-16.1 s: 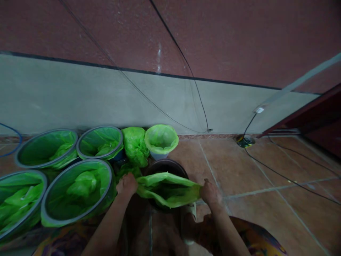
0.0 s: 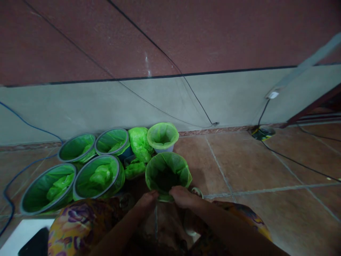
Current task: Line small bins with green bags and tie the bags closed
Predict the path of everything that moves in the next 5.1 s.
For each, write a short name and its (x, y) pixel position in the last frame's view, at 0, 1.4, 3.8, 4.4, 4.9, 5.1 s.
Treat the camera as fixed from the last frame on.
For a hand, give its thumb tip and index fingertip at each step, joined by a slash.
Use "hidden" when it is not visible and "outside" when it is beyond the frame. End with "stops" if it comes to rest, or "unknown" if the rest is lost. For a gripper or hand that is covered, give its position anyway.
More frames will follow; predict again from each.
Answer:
green plastic bag: (168, 176) (164, 176) (162, 178) (161, 178) (159, 180) (158, 180)
small dark round bin: (168, 179) (164, 179) (162, 181) (161, 181) (159, 183) (158, 183)
left hand: (155, 202)/(161, 200) (156, 202)/(160, 200) (141, 199)/(150, 194) (159, 205)/(162, 206) (151, 207)/(153, 209) (151, 207)/(153, 208)
right hand: (176, 201)/(172, 199) (167, 194)/(165, 195) (174, 207)/(164, 197) (179, 192)/(177, 192) unknown

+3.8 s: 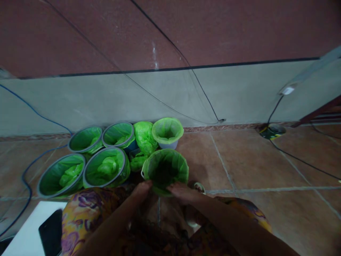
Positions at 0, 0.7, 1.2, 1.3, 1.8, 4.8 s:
left hand: (145, 189)/(154, 185) (163, 197)/(165, 197) (155, 197)/(157, 199) (155, 198)/(157, 198) (158, 202)/(161, 202) (166, 203)/(168, 193)
right hand: (177, 199)/(167, 189) (182, 185)/(180, 185) unknown

